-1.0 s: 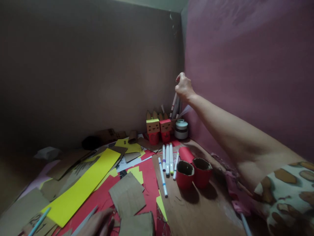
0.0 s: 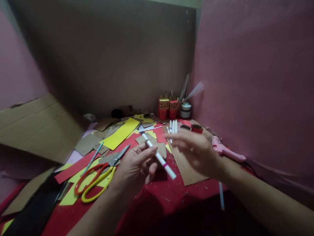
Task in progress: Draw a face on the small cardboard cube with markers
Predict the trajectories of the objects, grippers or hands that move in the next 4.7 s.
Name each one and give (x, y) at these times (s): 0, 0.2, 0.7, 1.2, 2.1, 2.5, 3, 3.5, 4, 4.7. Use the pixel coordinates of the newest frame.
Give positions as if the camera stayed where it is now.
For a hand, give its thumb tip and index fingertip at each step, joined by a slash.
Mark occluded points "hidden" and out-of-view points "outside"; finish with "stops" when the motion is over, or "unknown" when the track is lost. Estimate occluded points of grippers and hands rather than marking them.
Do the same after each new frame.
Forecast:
white marker with magenta band: (159, 157) (170, 167) (208, 183) (215, 153) (173, 132) (173, 131) (176, 157) (178, 161) stops
small cardboard cube: (159, 155) (159, 155) (159, 155) (159, 155) (160, 148) (158, 145) (156, 150) (157, 152) stops
white marker cap: (144, 136) (153, 148) (174, 191) (150, 182) hidden hidden hidden hidden hidden hidden
left hand: (162, 148)/(158, 152) (169, 155)/(165, 162) (182, 192)/(178, 206) (154, 183)/(144, 198) (157, 158)/(159, 138) (158, 148)/(151, 132) (157, 151)/(154, 138) (157, 155)/(154, 141) stops
right hand: (172, 146)/(159, 139) (169, 184)/(157, 180) (190, 192)/(195, 208) (195, 155)/(193, 159) (167, 146)/(165, 130) (165, 137)/(165, 128) (160, 156)/(157, 153) (159, 155)/(159, 155) stops

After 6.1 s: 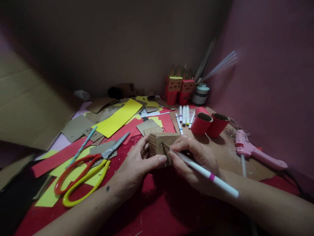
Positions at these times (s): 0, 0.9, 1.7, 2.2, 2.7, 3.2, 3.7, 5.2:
white marker with magenta band: (201, 170) (203, 175) (202, 173) (203, 172) (206, 174) (207, 176) (206, 177) (206, 174)
left hand: (168, 154)/(163, 135) (168, 157)/(164, 136) (170, 156)/(164, 137) (170, 156)/(165, 137) (169, 157)/(164, 136) (170, 158)/(165, 138) stops
right hand: (172, 155)/(175, 155) (173, 158)/(175, 164) (173, 158)/(175, 161) (174, 155)/(176, 156) (175, 156)/(178, 159) (176, 157)/(178, 162) (176, 159)/(176, 165) (174, 157)/(177, 159)

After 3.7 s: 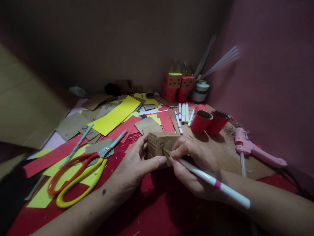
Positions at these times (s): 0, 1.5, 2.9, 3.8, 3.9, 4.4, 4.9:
right hand: (174, 158)/(175, 164) (173, 156)/(176, 158) (175, 158)/(177, 162) (174, 160)/(176, 162) (174, 160)/(176, 162) (174, 159)/(176, 159) (175, 157)/(178, 157)

